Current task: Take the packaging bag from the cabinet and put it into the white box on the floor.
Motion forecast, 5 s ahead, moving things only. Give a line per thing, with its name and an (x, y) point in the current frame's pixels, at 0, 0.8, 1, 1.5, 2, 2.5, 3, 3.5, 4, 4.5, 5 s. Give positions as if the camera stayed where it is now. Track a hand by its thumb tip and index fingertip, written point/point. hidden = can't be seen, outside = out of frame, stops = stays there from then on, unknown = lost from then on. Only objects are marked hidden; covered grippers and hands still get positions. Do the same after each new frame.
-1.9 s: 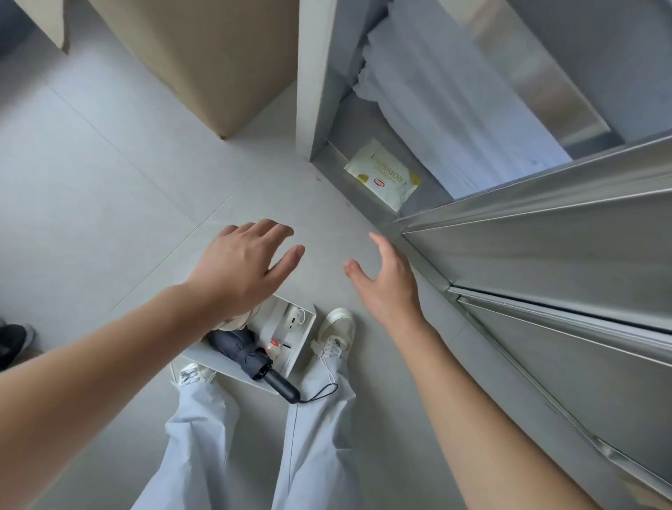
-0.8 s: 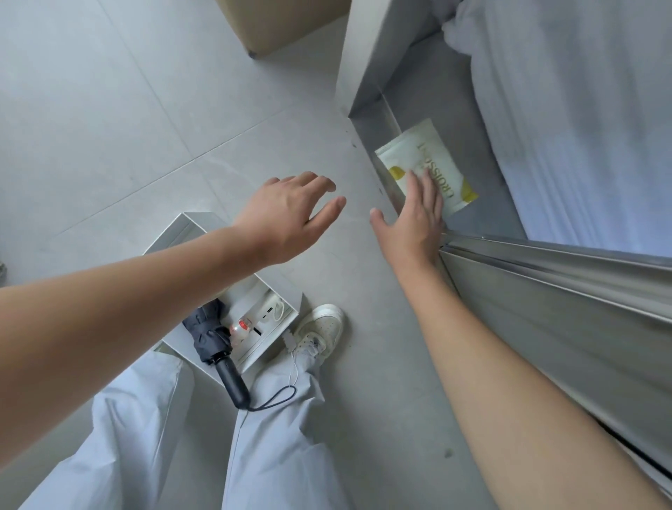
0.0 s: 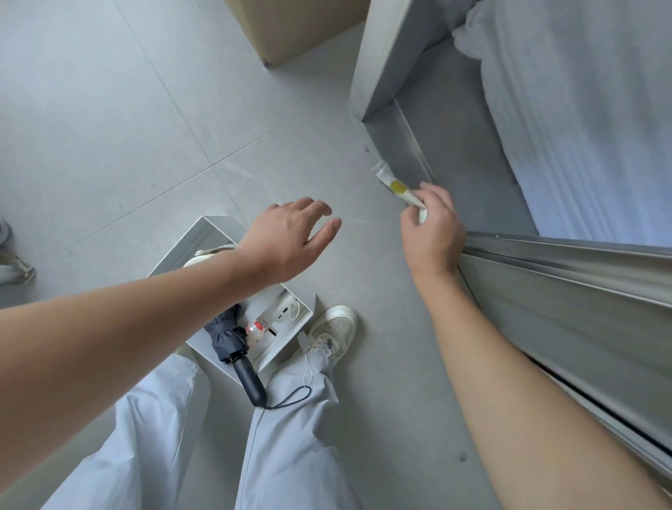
pale green and yellow packaging bag: (399, 187) (268, 262) (236, 275) (230, 335) (246, 383) (241, 338) (242, 306) (232, 306) stops
left hand: (335, 220)/(325, 216) (184, 264)/(193, 255) (138, 285)/(157, 277) (114, 328)/(134, 313) (157, 419)/(169, 395) (164, 366)/(170, 351) (168, 358)/(174, 344) (181, 352)/(185, 339) (179, 354)/(181, 343) (183, 370)/(181, 360) (144, 384)/(152, 359)
right hand: (414, 212)/(413, 194) (285, 275)/(286, 274) (261, 290)/(255, 300) (254, 340)/(251, 366) (256, 385)/(260, 394) (241, 341)/(244, 340) (243, 331)/(258, 321) (226, 333)/(236, 320) (267, 341)/(269, 330) (246, 367)/(258, 349) (234, 375)/(258, 340)

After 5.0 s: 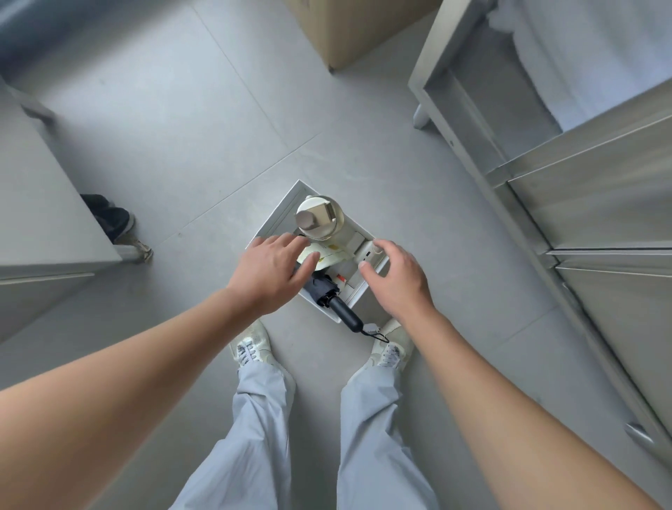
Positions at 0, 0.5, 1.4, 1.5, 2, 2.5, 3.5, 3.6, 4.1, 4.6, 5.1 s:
steel sliding cabinet door with lock: (625, 321) (625, 321) (625, 321) (625, 321) (625, 321) (625, 321) outside outside outside outside outside
left hand: (313, 254)/(304, 252) (307, 202)/(299, 199) (667, 22)/(590, 42) outside/(606, 53) outside/(534, 3) (624, 56)/(560, 81) outside/(606, 150) (666, 132)/(595, 132) (558, 77)/(507, 87) outside outside
right hand: (365, 261)/(374, 242) (378, 225)/(394, 200) outside outside outside outside outside outside outside outside outside

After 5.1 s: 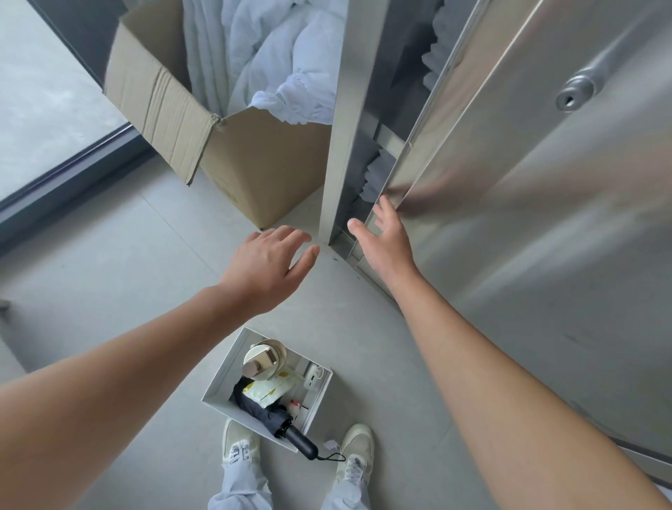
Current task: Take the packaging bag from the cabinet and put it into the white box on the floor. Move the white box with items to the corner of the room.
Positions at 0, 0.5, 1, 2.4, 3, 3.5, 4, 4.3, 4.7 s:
steel sliding cabinet door with lock: (536, 231) (555, 254) stops
left hand: (313, 248)/(303, 245) (294, 266)/(283, 257) outside/(282, 378) unknown
right hand: (351, 220)/(381, 196) (357, 281)/(368, 257) (472, 411)/(480, 328) unknown

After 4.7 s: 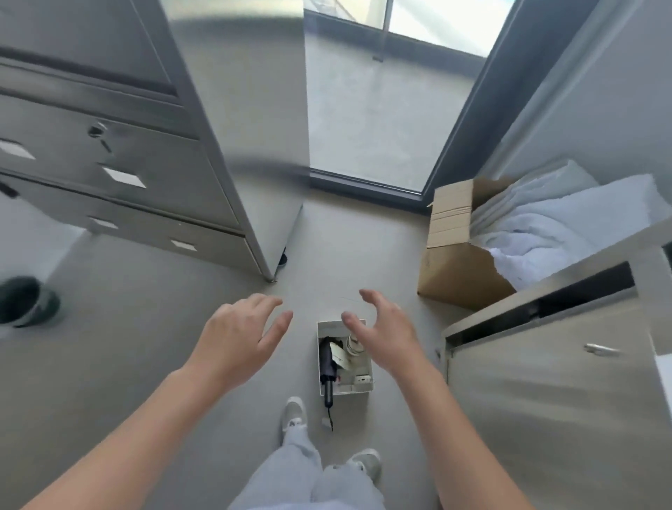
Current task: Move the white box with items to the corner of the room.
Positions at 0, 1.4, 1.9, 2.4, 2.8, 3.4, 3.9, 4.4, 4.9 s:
pale green and yellow packaging bag: (340, 356) (340, 356) (340, 356) (339, 357) (339, 357) (339, 357) (332, 361) (328, 340) (298, 292)
white box with items: (344, 359) (344, 359) (343, 356) (343, 356) (344, 355) (344, 353) (336, 358) (330, 340) (307, 287)
left hand: (287, 314)/(279, 308) (336, 365)/(333, 367) (322, 360)/(317, 362) (320, 367)/(317, 365) (319, 368)/(315, 365) (317, 367)/(312, 361) (309, 368)/(307, 361) (289, 350)/(286, 341) (227, 306)/(230, 287)
right hand: (346, 311)/(361, 290) (370, 366)/(377, 364) (364, 357)/(366, 359) (367, 362)/(366, 358) (368, 363)/(369, 357) (369, 363)/(366, 356) (364, 367)/(359, 359) (373, 345)/(364, 343) (367, 297)/(352, 286)

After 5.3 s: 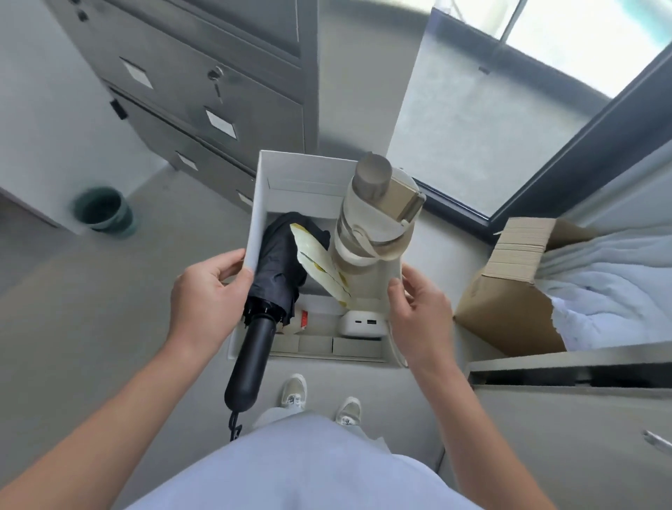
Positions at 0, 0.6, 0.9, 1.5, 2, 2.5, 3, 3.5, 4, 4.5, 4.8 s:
pale green and yellow packaging bag: (319, 265) (105, 298) outside outside outside outside outside outside (66, 127) (142, 189) (153, 201)
white box with items: (324, 259) (149, 287) (31, 274) outside outside outside outside (16, 98) (91, 144) (155, 196) (164, 206)
left hand: (247, 268)/(248, 249) (53, 340)/(54, 314) outside outside outside outside outside outside (56, 163)/(63, 157) (133, 214)/(138, 211) (145, 223)/(149, 221)
right hand: (395, 280)/(380, 269) (230, 265)/(210, 266) (126, 245)/(134, 250) (66, 165)/(67, 169) (5, 107)/(3, 110) outside outside (69, 88)/(69, 89) (129, 133)/(128, 139) (185, 190)/(185, 189) (191, 200)/(193, 202)

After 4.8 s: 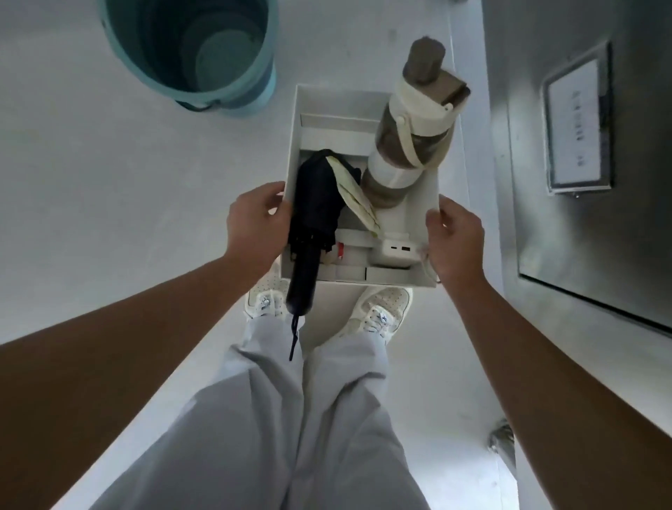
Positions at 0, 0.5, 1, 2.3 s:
pale green and yellow packaging bag: (354, 196) (353, 199) (344, 188) (353, 150)
white box with items: (363, 187) (361, 194) (361, 193) (366, 162)
left hand: (284, 202)/(298, 196) (294, 231)/(293, 218) (298, 256)/(302, 251) (302, 206)/(304, 217)
right hand: (436, 217)/(436, 232) (421, 230)/(416, 213) (414, 251)/(416, 243) (427, 218)/(423, 232)

